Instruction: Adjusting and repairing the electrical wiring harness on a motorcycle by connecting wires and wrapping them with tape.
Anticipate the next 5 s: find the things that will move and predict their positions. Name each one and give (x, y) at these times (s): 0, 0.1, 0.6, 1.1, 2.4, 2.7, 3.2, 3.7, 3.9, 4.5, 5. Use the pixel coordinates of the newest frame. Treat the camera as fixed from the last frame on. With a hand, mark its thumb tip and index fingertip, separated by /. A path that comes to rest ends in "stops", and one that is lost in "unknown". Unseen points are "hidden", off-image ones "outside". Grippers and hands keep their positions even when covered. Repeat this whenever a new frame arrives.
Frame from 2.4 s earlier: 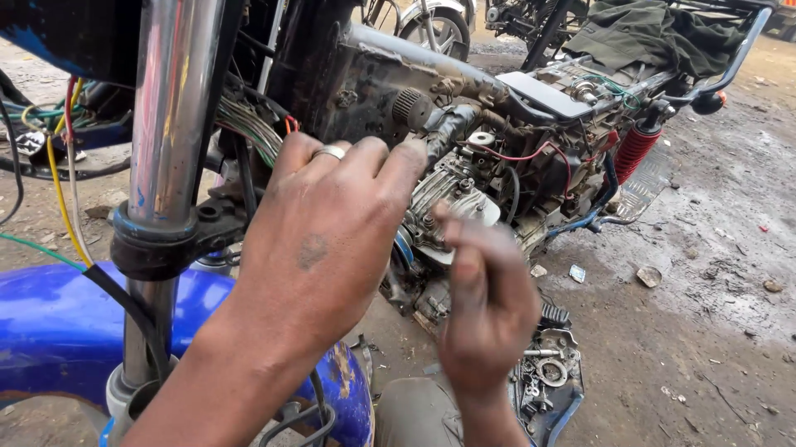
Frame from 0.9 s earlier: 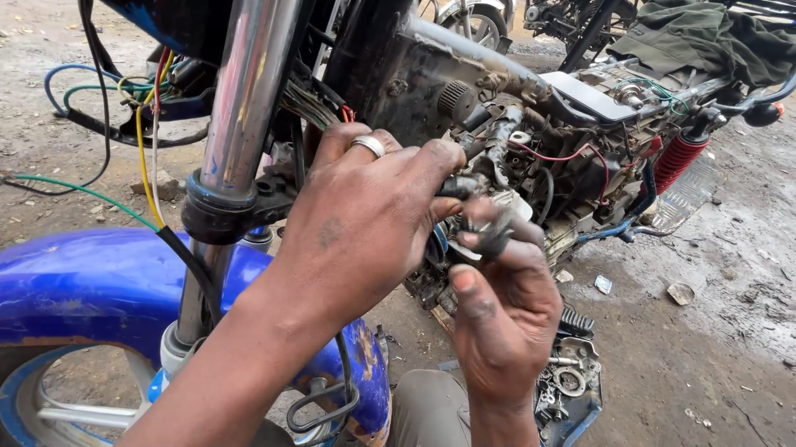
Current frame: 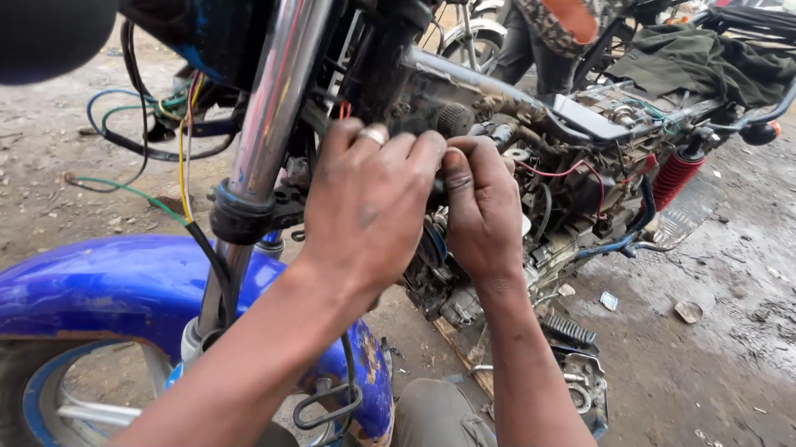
wiring harness with red connector: (435, 192) (443, 193) (443, 203) (428, 206) (432, 199) (435, 203) (447, 213) (412, 225) (422, 226) (425, 207) (444, 202)
long black tape strip: hidden hidden hidden (473, 199) (454, 184) (458, 185) (466, 187) (432, 269) (447, 237) (376, 332) (407, 321)
left hand: (423, 162)/(433, 167) (427, 145)/(432, 160) (427, 149)/(435, 151) (416, 219)/(414, 198) (398, 150)/(410, 160) (441, 150)/(425, 147) (439, 215)/(445, 166) (391, 228)/(433, 188) (404, 227)/(430, 189) (450, 215)/(434, 191) (419, 175)/(445, 170)
right hand: (451, 153)/(438, 153) (465, 159)/(448, 161) (432, 178)/(453, 206) (489, 229)/(471, 227) (456, 175)/(441, 175) (423, 174)/(424, 201) (468, 201)/(464, 202) (426, 325)/(434, 314) (447, 294)/(444, 280) (306, 398)/(303, 407) (479, 183)/(474, 150)

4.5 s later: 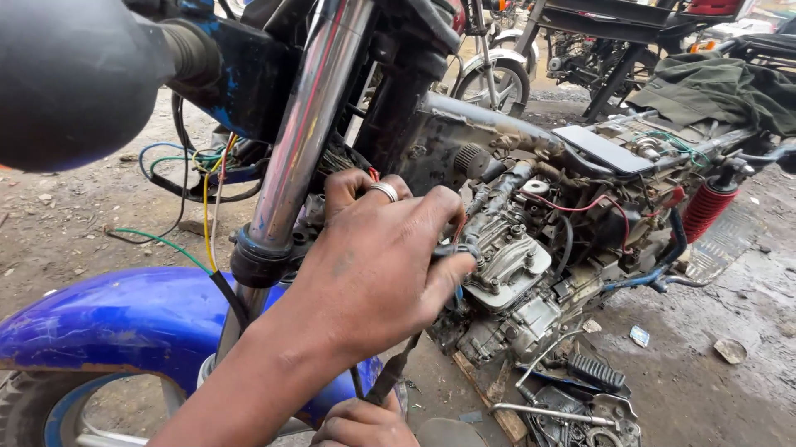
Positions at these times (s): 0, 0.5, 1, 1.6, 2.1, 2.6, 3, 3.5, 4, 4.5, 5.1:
wiring harness with red connector: (443, 251) (461, 247) (441, 250) (421, 256) (432, 259) (440, 242) (429, 248) (424, 247) (415, 253) (423, 250) (426, 259)
long black tape strip: (392, 370) (423, 372) (454, 232) (431, 288) (406, 363) (410, 359) (415, 345) (427, 318) (440, 286) outside outside
left hand: (468, 260)/(452, 235) (437, 221)/(462, 216) (434, 179)/(436, 199) (421, 264)/(430, 224) (431, 287)/(435, 234) (391, 228)/(423, 234) (417, 223)/(421, 228) (406, 193)/(416, 214) (412, 253)/(425, 214) (412, 272)/(429, 217) (388, 257)/(430, 247)
right hand: (319, 438)/outside (496, 234)/(491, 198) (462, 209)/(472, 250) (420, 330)/(420, 321) (358, 437)/outside unknown

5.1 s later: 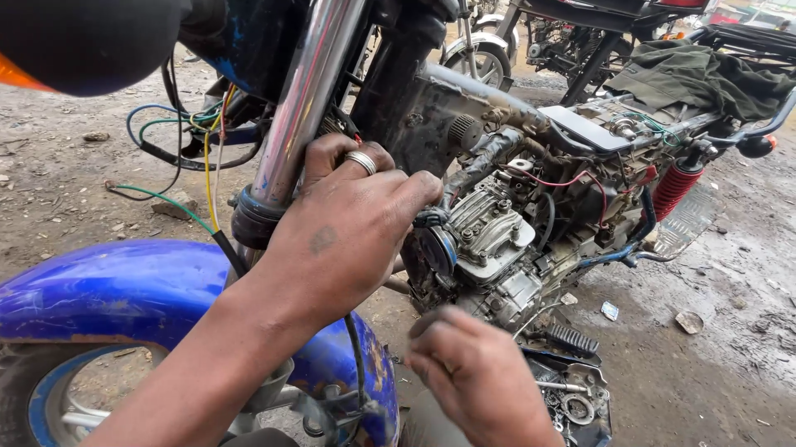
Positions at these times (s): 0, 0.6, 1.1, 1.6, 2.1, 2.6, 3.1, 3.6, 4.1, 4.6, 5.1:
wiring harness with red connector: (423, 219) (453, 168) (441, 180) (425, 178) (415, 196) (416, 210) (405, 206) (410, 214) (404, 211) (405, 210) (411, 212)
left hand: (386, 217)/(427, 206) (448, 149)/(444, 138) (450, 155)/(441, 158) (395, 225)/(402, 206) (396, 210)/(399, 192) (409, 187)/(399, 187) (390, 201)/(387, 182) (404, 201)/(378, 179) (393, 204)/(377, 170) (392, 203)/(378, 174) (414, 235)/(382, 187)
right hand: (403, 354)/(419, 356) (469, 183)/(463, 160) (466, 185)/(449, 184) (467, 186)/(450, 179) (454, 209)/(447, 188) (433, 226)/(442, 209) (427, 212)/(423, 194) (426, 222)/(426, 211) (417, 233)/(428, 228) (421, 221)/(425, 217) (418, 245)/(419, 251)

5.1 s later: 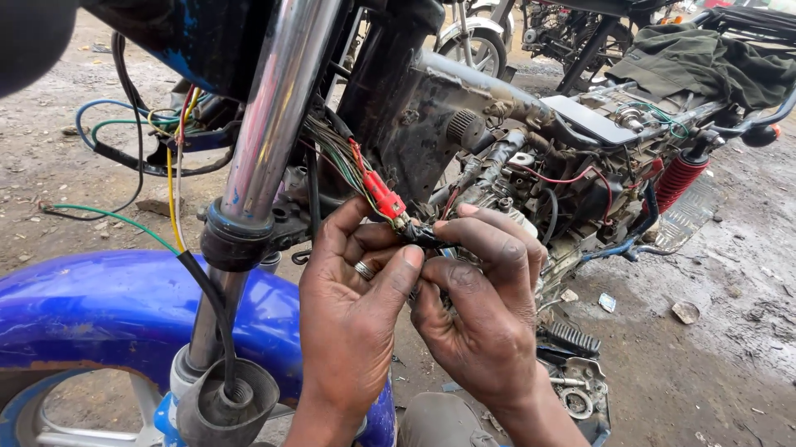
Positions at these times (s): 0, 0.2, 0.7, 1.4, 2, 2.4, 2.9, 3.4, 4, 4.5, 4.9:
wiring harness with red connector: (410, 230) (411, 229) (425, 218) (421, 229) (418, 226) (414, 226) (424, 224) (419, 218) (418, 227) (411, 230) (410, 219)
short black tape strip: hidden hidden hidden hidden (452, 267) (454, 247) (456, 223) (459, 200) (461, 368) hidden hidden
left hand: (413, 255)/(377, 198) (414, 254)/(375, 201) (402, 225)/(391, 181) (431, 198)/(414, 198) (412, 248)/(411, 234) (425, 257)/(403, 223) (423, 208)/(431, 190) (444, 184)/(429, 188) (391, 234)/(393, 223) (408, 211)/(395, 210) (393, 207)/(372, 163)
right hand: (419, 272)/(420, 276) (439, 276)/(436, 269) (441, 247)/(462, 201) (452, 210)/(434, 225) (450, 299)/(448, 281) (462, 328)/(451, 317) (448, 249)/(466, 219) (460, 210)/(435, 236) (427, 385)/(411, 357) (409, 384)/(393, 376) (436, 235)/(431, 216)

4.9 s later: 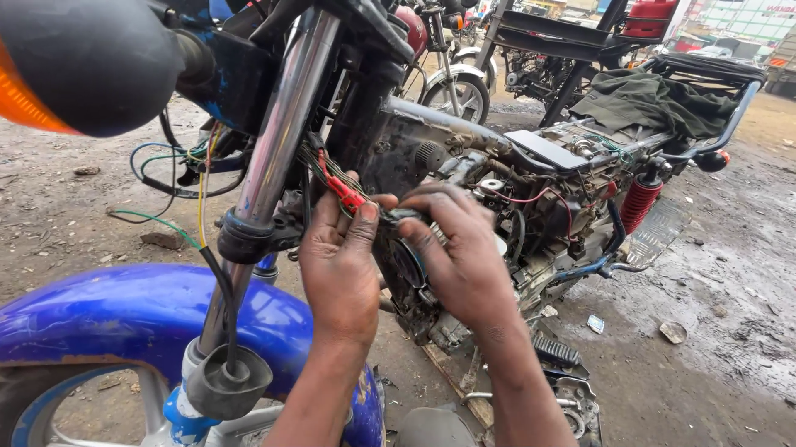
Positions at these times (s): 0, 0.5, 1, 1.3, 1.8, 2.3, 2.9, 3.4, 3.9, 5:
wiring harness with red connector: (383, 215) (389, 227) (391, 222) (392, 222) (394, 217) (397, 217) (391, 208) (398, 209) stops
left hand: (370, 207)/(355, 175) (382, 198)/(371, 201) (379, 203)/(366, 188) (380, 207)/(370, 187) (365, 205)/(373, 180) (383, 206)/(366, 192) (389, 195)/(372, 178) (405, 172)/(377, 174) (401, 170)/(383, 170) (396, 221)/(368, 206)
right hand: (399, 221)/(398, 212) (389, 236)/(411, 244) (397, 231)/(416, 226) (414, 227)/(407, 226) (422, 206)/(405, 227) (393, 231)/(413, 208) (402, 207)/(411, 217) (432, 197)/(421, 200) (418, 217)/(422, 201) (416, 223)/(424, 209)

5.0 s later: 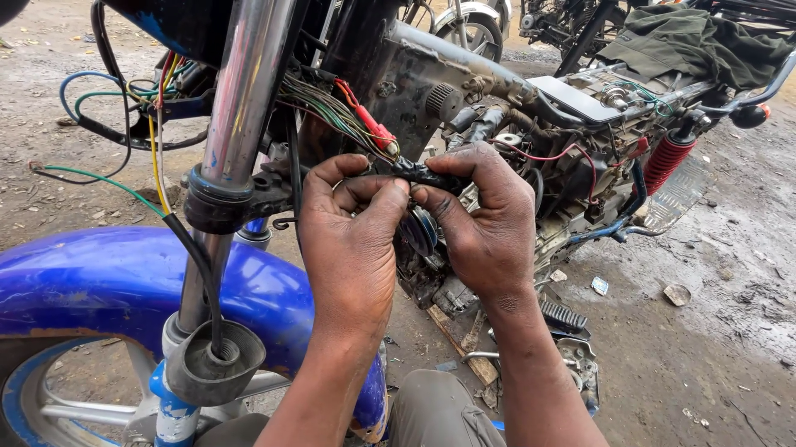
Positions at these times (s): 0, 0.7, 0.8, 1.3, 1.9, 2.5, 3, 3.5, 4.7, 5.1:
wiring harness with red connector: (400, 166) (420, 159) (417, 158) (413, 159) (413, 166) (406, 174) (398, 191) (373, 201) (381, 200) (384, 205)
left hand: (397, 185)/(362, 165) (393, 200)/(381, 189) (398, 208)/(385, 198) (419, 177)/(381, 160) (416, 184)/(376, 162) (413, 198)/(374, 169) (403, 164)/(375, 165) (362, 191)/(337, 159) (369, 197)/(353, 174) (373, 204)/(353, 183)
right hand: (421, 187)/(432, 170) (439, 180)/(458, 158) (434, 176)/(448, 157) (433, 174)/(440, 160) (429, 181)/(441, 166) (432, 184)/(440, 170) (445, 209)/(440, 164) (458, 183)/(438, 186) (463, 182)/(450, 158) (437, 174)/(435, 174)

